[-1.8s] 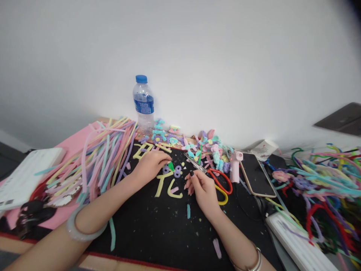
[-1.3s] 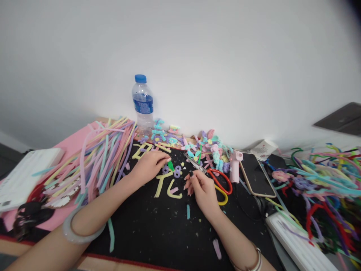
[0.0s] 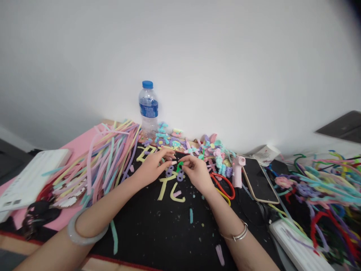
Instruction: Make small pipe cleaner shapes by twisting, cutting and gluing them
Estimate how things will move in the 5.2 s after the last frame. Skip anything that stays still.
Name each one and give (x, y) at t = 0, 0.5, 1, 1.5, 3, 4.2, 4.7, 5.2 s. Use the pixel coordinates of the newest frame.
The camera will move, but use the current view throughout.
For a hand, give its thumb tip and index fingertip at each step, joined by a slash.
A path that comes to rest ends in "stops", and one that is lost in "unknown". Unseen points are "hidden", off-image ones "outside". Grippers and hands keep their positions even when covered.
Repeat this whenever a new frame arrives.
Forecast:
green pipe cleaner leaf: (179, 167) (178, 170) (179, 170) (182, 161) (180, 164) (190, 166) (190, 179) (190, 179)
yellow pipe cleaner strip with purple flowers: (175, 174) (174, 175) (175, 175) (176, 168) (180, 179) (177, 165) (174, 162) (178, 167)
left hand: (174, 164)/(176, 158) (172, 170)/(171, 168) (171, 170)/(170, 169) (172, 163)/(173, 161) (178, 175)/(178, 174) (174, 163)/(173, 162) (171, 162)/(172, 159) (170, 170)/(176, 168)
right hand: (183, 167)/(178, 164) (183, 170)/(180, 169) (183, 170)/(182, 169) (185, 162)/(185, 161) (182, 164)/(180, 165) (194, 163)/(192, 164) (225, 163)/(228, 168) (236, 168)/(236, 172)

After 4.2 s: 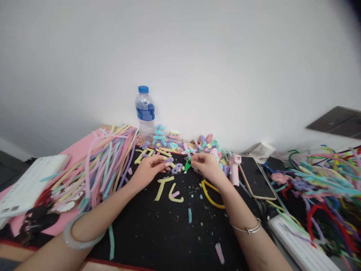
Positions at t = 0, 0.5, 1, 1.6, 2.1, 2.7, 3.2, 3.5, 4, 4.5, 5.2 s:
green pipe cleaner leaf: (187, 166) (188, 179) (188, 179) (188, 179) (188, 179) (188, 179) (188, 179) (188, 180) (188, 180) (188, 176) (182, 177)
yellow pipe cleaner strip with purple flowers: (174, 166) (172, 163) (175, 167) (175, 167) (173, 164) (172, 166) (179, 160) (186, 157) (186, 160) (184, 160) (177, 160)
pink hot glue gun: (235, 169) (235, 169) (238, 166) (268, 164) (217, 178) (215, 181) (216, 180) (216, 179) (216, 180) (220, 179) (226, 159)
left hand: (171, 163)/(171, 163) (169, 163)/(170, 160) (167, 170)/(173, 168) (168, 170)/(173, 168) (167, 168)/(170, 165) (168, 166)/(165, 167) (177, 169)/(183, 160) (185, 175)/(191, 157) (185, 174)/(190, 158) (185, 171)/(187, 155) (180, 171)/(177, 153)
right hand: (191, 163)/(189, 164) (222, 162)/(224, 166) (233, 166)/(234, 171) (251, 165)/(252, 167) (210, 186)/(215, 188) (212, 188)/(217, 195) (212, 188)/(217, 195) (212, 188)/(218, 197) (211, 189)/(221, 198) (216, 186)/(225, 196) (227, 167)/(229, 155)

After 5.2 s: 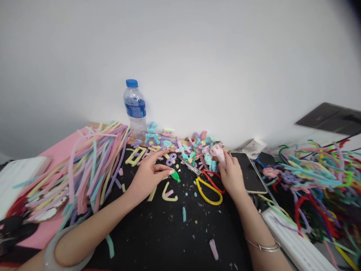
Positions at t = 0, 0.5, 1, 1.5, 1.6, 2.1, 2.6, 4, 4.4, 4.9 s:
green pipe cleaner leaf: (175, 176) (179, 183) (188, 170) (190, 156) (187, 158) (182, 157) (180, 164) (179, 167) (179, 166) (180, 172)
yellow pipe cleaner strip with purple flowers: (170, 158) (176, 164) (172, 163) (175, 177) (174, 176) (173, 175) (173, 172) (174, 175) (177, 183) (181, 181)
left hand: (173, 169)/(170, 151) (177, 176)/(176, 157) (170, 165)/(172, 159) (176, 174)/(169, 165) (176, 174)/(172, 166) (173, 174)/(172, 173) (165, 174)/(170, 178) (169, 175)/(168, 177) (177, 179)/(174, 171) (178, 183)/(176, 171)
right hand: (221, 163)/(223, 152) (204, 165)/(200, 162) (190, 170)/(190, 172) (193, 157)/(186, 149) (192, 158)/(186, 153) (190, 157)/(186, 155) (188, 164)/(187, 165) (185, 168)/(183, 168) (186, 163)/(188, 168) (185, 166)/(186, 170)

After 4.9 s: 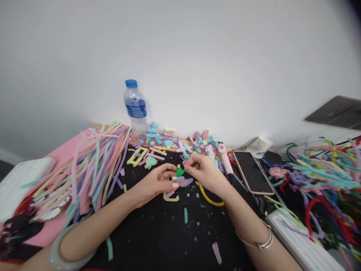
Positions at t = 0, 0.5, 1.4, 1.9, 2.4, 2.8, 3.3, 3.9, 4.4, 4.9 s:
green pipe cleaner leaf: (180, 172) (178, 171) (171, 160) (172, 156) (170, 165) (168, 166) (168, 166) (167, 161) (162, 164) (162, 164)
yellow pipe cleaner strip with purple flowers: (182, 181) (179, 183) (175, 172) (180, 164) (180, 170) (180, 170) (180, 169) (175, 169) (172, 173) (172, 173)
left hand: (179, 183)/(177, 171) (178, 178)/(174, 172) (171, 167)/(168, 163) (170, 166)/(168, 156) (173, 171)/(169, 162) (172, 172)/(169, 163) (171, 171)/(169, 162) (157, 156)/(159, 152) (154, 154)/(156, 151) (144, 160)/(146, 157)
right hand: (186, 166)/(187, 171) (184, 167)/(185, 173) (178, 177)/(176, 165) (187, 168)/(182, 167) (186, 171)/(181, 171) (185, 171)/(181, 171) (184, 169)/(181, 170) (183, 168)/(179, 169) (180, 165)/(179, 163) (201, 171)/(195, 163)

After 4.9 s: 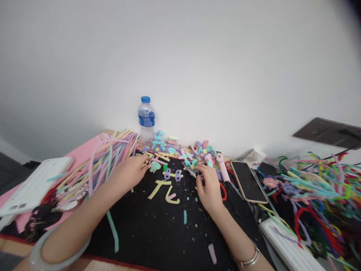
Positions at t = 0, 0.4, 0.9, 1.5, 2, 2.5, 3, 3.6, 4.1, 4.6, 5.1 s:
short green pipe cleaner: hidden (198, 162) (197, 159) (185, 176) (182, 177) (190, 189) (192, 202) (192, 188) (188, 187) (186, 186) (185, 184)
left hand: (151, 164)/(152, 161) (137, 144)/(140, 142) (181, 173)/(183, 174) (189, 174)/(187, 179) (186, 177)/(184, 187) (190, 193)/(179, 199) (191, 203)/(181, 213) (189, 191)/(193, 187) (192, 192)/(191, 183) (191, 191)/(190, 189) (192, 189)/(191, 189)
right hand: (200, 175)/(194, 169) (206, 174)/(202, 167) (197, 165)/(198, 167) (191, 188)/(191, 185) (190, 190)/(189, 191) (195, 189)/(196, 190) (192, 196)/(196, 198) (199, 185)/(203, 189) (196, 187)/(198, 191) (191, 193)/(194, 197) (191, 193)/(193, 194)

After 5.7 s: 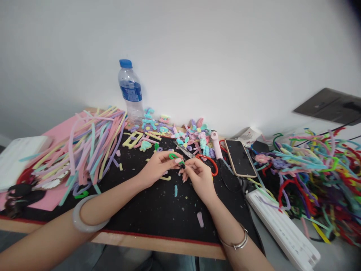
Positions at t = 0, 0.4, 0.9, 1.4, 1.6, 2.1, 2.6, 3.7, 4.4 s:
short green pipe cleaner: (175, 158) (175, 158) (176, 158) (175, 158) (176, 158) (177, 160) (177, 161) (181, 165) (181, 165)
left hand: (181, 159)/(182, 159) (181, 159)/(183, 160) (180, 159)/(181, 161) (183, 164)/(180, 163) (183, 164)/(179, 163) (183, 164)/(181, 159) (182, 165)/(181, 162) (184, 172)/(190, 158) (182, 165)/(180, 166)
right hand: (184, 164)/(184, 168) (183, 164)/(183, 169) (182, 166)/(180, 172) (182, 170)/(180, 172) (181, 169)/(180, 174) (187, 164)/(186, 171) (185, 164)/(185, 172) (186, 166)/(185, 165) (185, 166)/(185, 163)

